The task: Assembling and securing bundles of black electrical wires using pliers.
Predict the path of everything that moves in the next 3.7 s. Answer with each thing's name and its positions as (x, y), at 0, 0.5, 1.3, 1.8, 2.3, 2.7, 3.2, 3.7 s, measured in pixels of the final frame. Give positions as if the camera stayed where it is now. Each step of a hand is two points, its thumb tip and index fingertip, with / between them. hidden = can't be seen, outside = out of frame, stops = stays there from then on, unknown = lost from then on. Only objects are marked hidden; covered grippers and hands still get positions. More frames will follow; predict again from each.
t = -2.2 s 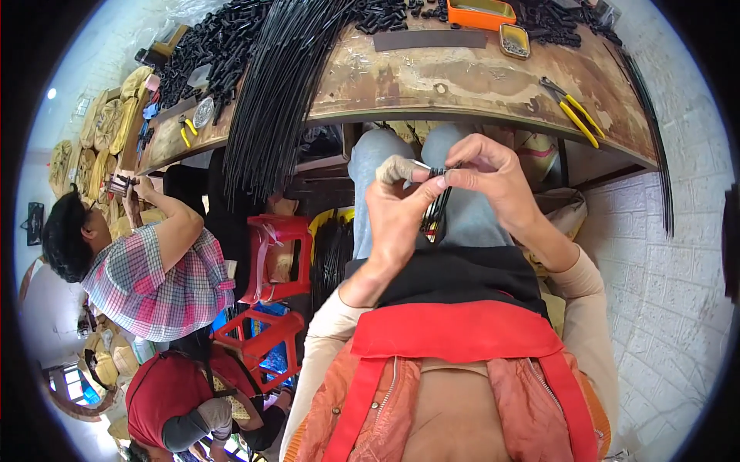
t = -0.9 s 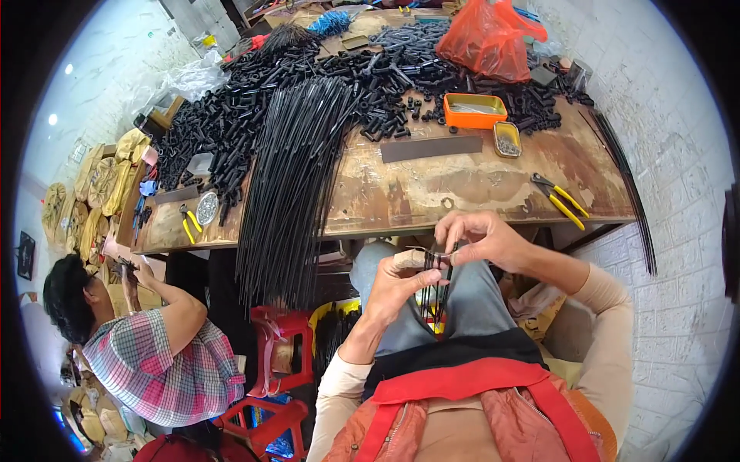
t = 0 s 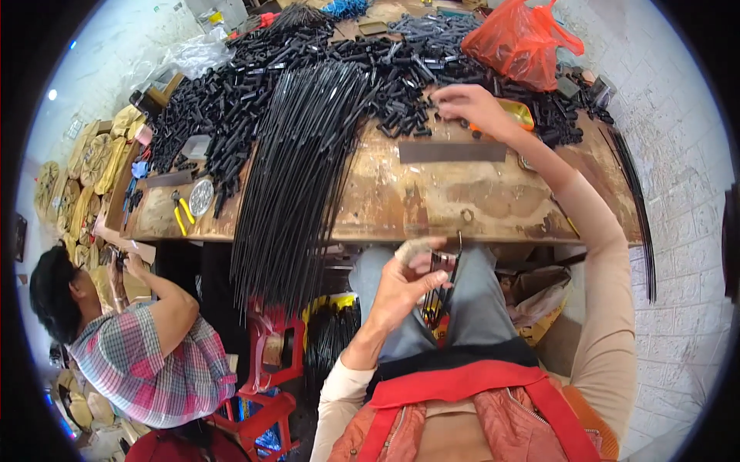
bundle of thin black rods: (439, 291) (482, 323) (502, 330) (503, 331) (504, 329) (497, 323) (438, 319) (439, 311)
round black plastic hub: (436, 106) (514, 276) (536, 290) (537, 299) (541, 289) (525, 280) (429, 267) (429, 250)
left hand: (447, 276)/(444, 246) (498, 309)/(503, 276) (519, 306)/(523, 283) (516, 309)/(517, 295) (518, 300)/(517, 289) (513, 301)/(504, 286) (445, 292)/(419, 251) (440, 270)/(434, 246)
right hand: (445, 114)/(438, 104) (527, 275)/(522, 271) (544, 296)/(550, 285) (542, 313)/(555, 301) (540, 305)/(554, 281) (526, 295)/(538, 275) (440, 305)/(438, 299) (431, 295)/(437, 290)

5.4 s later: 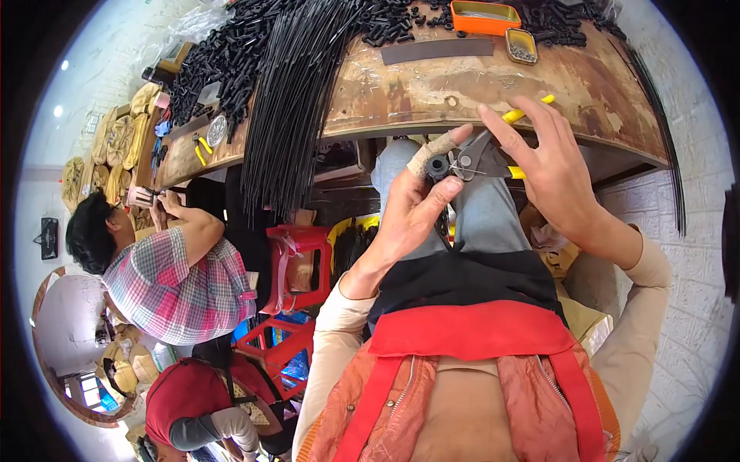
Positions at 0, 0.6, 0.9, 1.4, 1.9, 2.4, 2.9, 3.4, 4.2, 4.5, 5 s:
bundle of thin black rods: (443, 208) (436, 205) (439, 199) (441, 199) (443, 202) (449, 206) (446, 205) (438, 211) (421, 140) (462, 173) (438, 196)
round black plastic hub: (438, 166) (433, 167) (441, 174) (437, 168) (437, 165) (444, 169) (438, 170) (431, 171) (381, 122) (467, 169) (443, 179)
yellow-handled pliers: (497, 152) (479, 167) (497, 175) (500, 171) (505, 179) (507, 199) (489, 199) (487, 191) (534, 86) (494, 72) (476, 83)
left hand: (465, 177)/(461, 133) (462, 175)/(462, 142) (462, 187)/(462, 154) (463, 184)/(467, 148) (462, 183)/(471, 150) (461, 188)/(472, 150) (441, 178)/(459, 168) (450, 191)/(447, 181) (403, 123)/(422, 106) (478, 171)/(483, 156) (456, 187)/(468, 163)
right hand: (529, 149)/(488, 112) (510, 169)/(489, 127) (531, 182)/(515, 145) (533, 200)/(521, 160) (540, 226)/(522, 187) (530, 248)/(506, 222) (488, 222)/(491, 207) (499, 210)/(491, 205) (540, 109)/(538, 99) (512, 90)/(509, 80) (509, 91)/(506, 84)

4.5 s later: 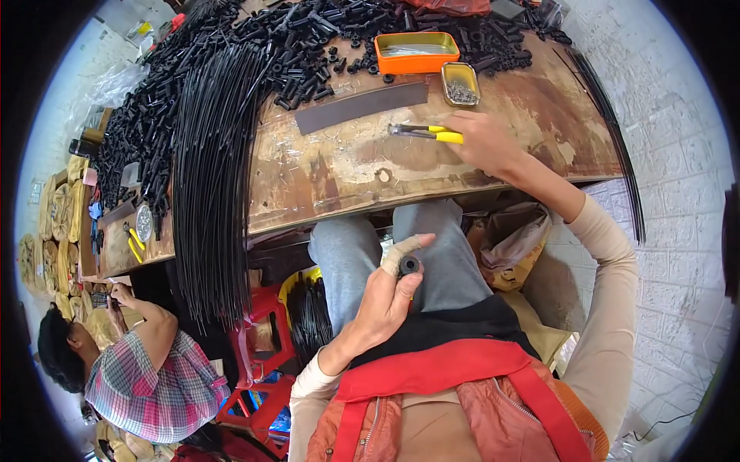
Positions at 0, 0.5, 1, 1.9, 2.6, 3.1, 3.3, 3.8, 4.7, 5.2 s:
bundle of thin black rods: (404, 273) (382, 305) (378, 299) (376, 319) (372, 309) (359, 313) (351, 312) (374, 315) (385, 344) hidden
round black plastic hub: (409, 266) (384, 287) (373, 264) (377, 277) (371, 267) (345, 268) (327, 266) (372, 268) (393, 300) hidden
yellow-handled pliers: (430, 133) (414, 142) (445, 120) (453, 256) (445, 249) (394, 215) (433, 267) (435, 288) (458, 298) (544, 110)
left hand: (421, 272)/(425, 243) (400, 297)/(409, 262) (372, 270)/(388, 244) (356, 285)/(395, 251) (353, 280)/(386, 240) (325, 277)/(364, 229) (311, 276)/(353, 229) (358, 276)/(394, 267) (381, 311)/(415, 285) unknown
right hand: (449, 141)/(446, 129) (445, 139)/(442, 131) (455, 143)/(460, 126) (411, 281)/(413, 278) (400, 275)/(400, 269) (385, 264)/(385, 249) (437, 284)/(441, 279) (446, 297)/(426, 271) (468, 316)/(462, 296) (549, 117)/(551, 103)

